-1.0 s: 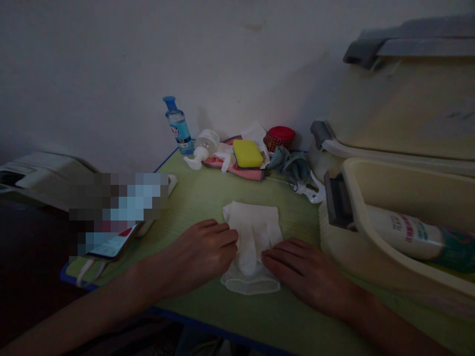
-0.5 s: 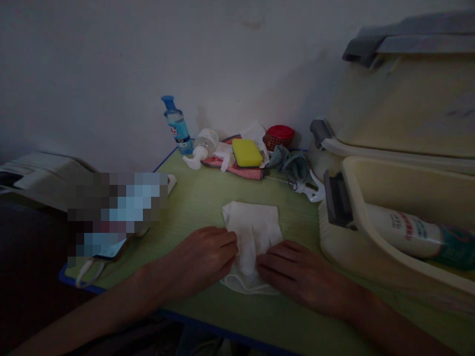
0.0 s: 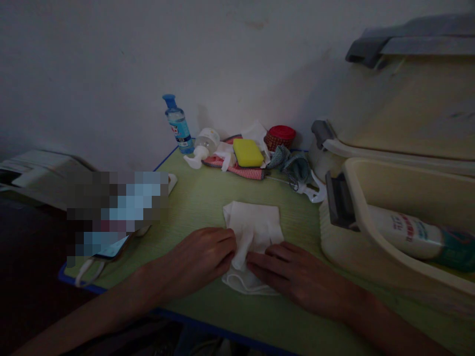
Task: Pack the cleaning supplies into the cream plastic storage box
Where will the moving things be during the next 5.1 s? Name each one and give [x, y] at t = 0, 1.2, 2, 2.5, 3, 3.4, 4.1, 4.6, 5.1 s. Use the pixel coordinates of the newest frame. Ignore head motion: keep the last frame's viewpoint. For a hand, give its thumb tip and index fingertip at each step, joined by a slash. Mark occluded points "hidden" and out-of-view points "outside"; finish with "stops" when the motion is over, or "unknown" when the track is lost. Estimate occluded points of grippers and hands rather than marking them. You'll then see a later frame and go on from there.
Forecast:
left hand: [233, 252]/[231, 260] [237, 251]/[233, 258] [240, 254]/[250, 254] [248, 250]/[244, 256] [248, 245]/[249, 251] [249, 245]/[248, 250] [262, 233]/[267, 216] [267, 258]/[269, 219] [267, 258]/[270, 219]
right hand: [263, 274]/[248, 263] [268, 273]/[254, 264] [273, 267]/[266, 267] [280, 262]/[269, 264] [274, 265]/[264, 269] [279, 271]/[271, 275] [287, 255]/[275, 249] [284, 243]/[277, 245] [289, 229]/[279, 222]

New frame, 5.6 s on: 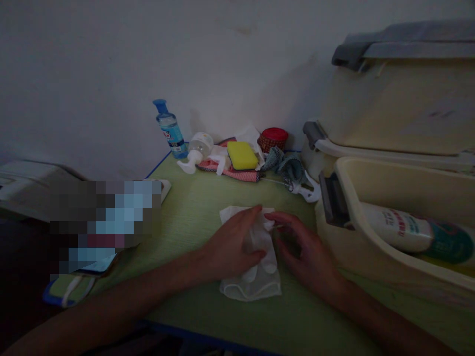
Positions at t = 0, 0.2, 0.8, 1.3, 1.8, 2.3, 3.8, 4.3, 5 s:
white disposable gloves: [252, 252] [250, 254] [250, 253] [250, 253] [249, 253] [249, 252] [248, 241] [254, 240] [262, 247]
left hand: [262, 252]/[262, 209] [261, 227]/[259, 199] [255, 210]/[261, 203] [254, 209]/[259, 211] [252, 210]/[256, 212] [252, 212]/[250, 207] [256, 208]/[253, 209] [265, 214]/[258, 221] [260, 240]/[254, 246]
right hand: [280, 238]/[268, 217] [278, 238]/[268, 214] [283, 246]/[269, 228] [280, 246]/[265, 228] [279, 245]/[264, 228] [279, 246]/[263, 233] [249, 324]/[221, 270] [249, 315]/[224, 263] [249, 318]/[220, 270]

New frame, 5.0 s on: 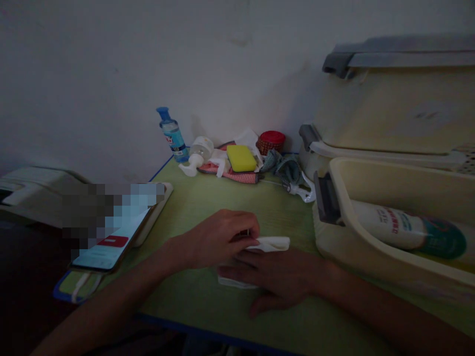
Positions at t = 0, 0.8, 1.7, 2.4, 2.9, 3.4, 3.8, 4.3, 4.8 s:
white disposable gloves: [260, 245] [259, 245] [270, 260] [265, 257] [268, 257] [266, 257] [265, 256] [265, 258] [250, 263]
left hand: [257, 237]/[251, 243] [257, 237]/[251, 242] [257, 268]/[251, 273] [254, 283]/[253, 283] [259, 270]/[251, 280] [257, 275]/[255, 283] [256, 280]/[254, 286] [239, 276]/[247, 283] [226, 281]/[232, 288]
right hand: [247, 314]/[220, 268] [244, 321]/[222, 271] [256, 347]/[236, 319] [276, 278]/[273, 284] [281, 278]/[277, 285] [277, 278]/[283, 291] [271, 281]/[281, 295] [276, 281]/[278, 290] [286, 295]/[279, 296]

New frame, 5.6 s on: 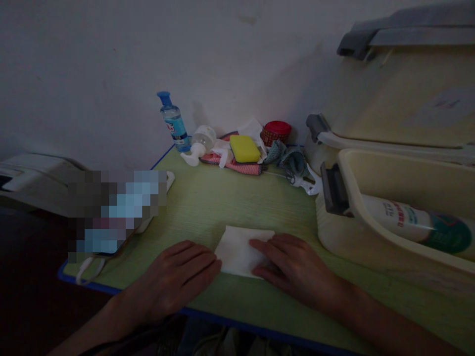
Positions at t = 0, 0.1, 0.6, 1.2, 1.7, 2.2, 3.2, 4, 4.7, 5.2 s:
white disposable gloves: [242, 251] [241, 251] [246, 255] [256, 252] [259, 254] [253, 256] [252, 258] [249, 255] [252, 253] [258, 247]
left hand: [204, 277]/[225, 268] [205, 278]/[225, 269] [237, 260]/[253, 248] [251, 265]/[256, 229] [250, 265]/[256, 229] [249, 263]/[255, 229] [245, 267]/[255, 230] [230, 271]/[246, 225] [233, 268]/[240, 207] [236, 249]/[243, 237]
right hand: [253, 266]/[250, 245] [253, 266]/[249, 242] [253, 267]/[252, 240] [254, 267]/[261, 231] [256, 276]/[260, 229] [244, 309]/[249, 240] [255, 303]/[250, 241] [270, 268]/[258, 226] [271, 271]/[258, 216] [283, 254]/[264, 219]

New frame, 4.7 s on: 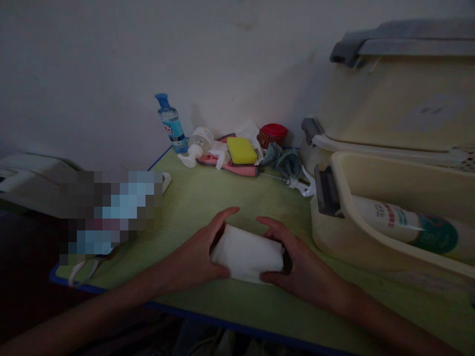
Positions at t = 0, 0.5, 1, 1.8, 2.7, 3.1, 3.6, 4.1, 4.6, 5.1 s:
white disposable gloves: [247, 254] [253, 248] [255, 237] [253, 239] [254, 240] [251, 239] [250, 237] [249, 238] [242, 237] [256, 228]
left hand: [228, 269]/[236, 208] [231, 250]/[238, 238] [238, 222]/[239, 234] [245, 243]/[250, 227] [242, 243]/[249, 228] [243, 242]/[250, 227] [237, 220]/[240, 213] [239, 225]/[242, 222] [237, 228]/[228, 224] [253, 237]/[234, 231]
right hand: [266, 272]/[253, 218] [278, 255]/[259, 220] [274, 233]/[265, 237] [268, 238]/[260, 226] [272, 241]/[259, 228] [262, 262]/[252, 239] [260, 265]/[250, 240] [260, 263]/[250, 240] [263, 263]/[252, 240] [284, 251]/[265, 241]

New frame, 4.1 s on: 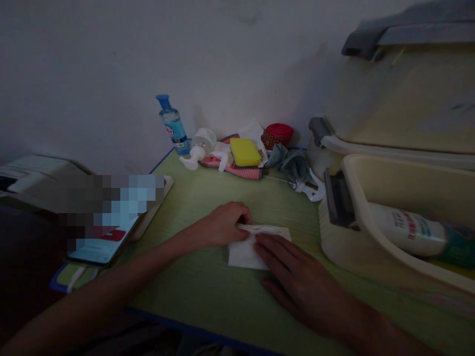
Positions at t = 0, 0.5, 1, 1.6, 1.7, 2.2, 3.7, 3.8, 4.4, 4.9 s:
white disposable gloves: [252, 246] [245, 246] [259, 239] [255, 252] [255, 253] [254, 252] [255, 261] [257, 255] [259, 245] [258, 242]
left hand: [241, 231]/[245, 228] [240, 237]/[230, 232] [257, 249]/[236, 240] [227, 265]/[224, 246] [222, 267]/[243, 254] [229, 277]/[248, 261] [235, 270]/[245, 283] [239, 262]/[244, 275] [251, 237]/[246, 237] [248, 227]/[242, 218]
right hand: [264, 274]/[253, 249] [268, 276]/[256, 250] [291, 267]/[269, 253] [283, 263]/[266, 259] [281, 262]/[265, 258] [280, 265]/[261, 256] [278, 273]/[268, 283] [277, 262]/[272, 274] [274, 238]/[272, 247] [274, 233]/[271, 230]

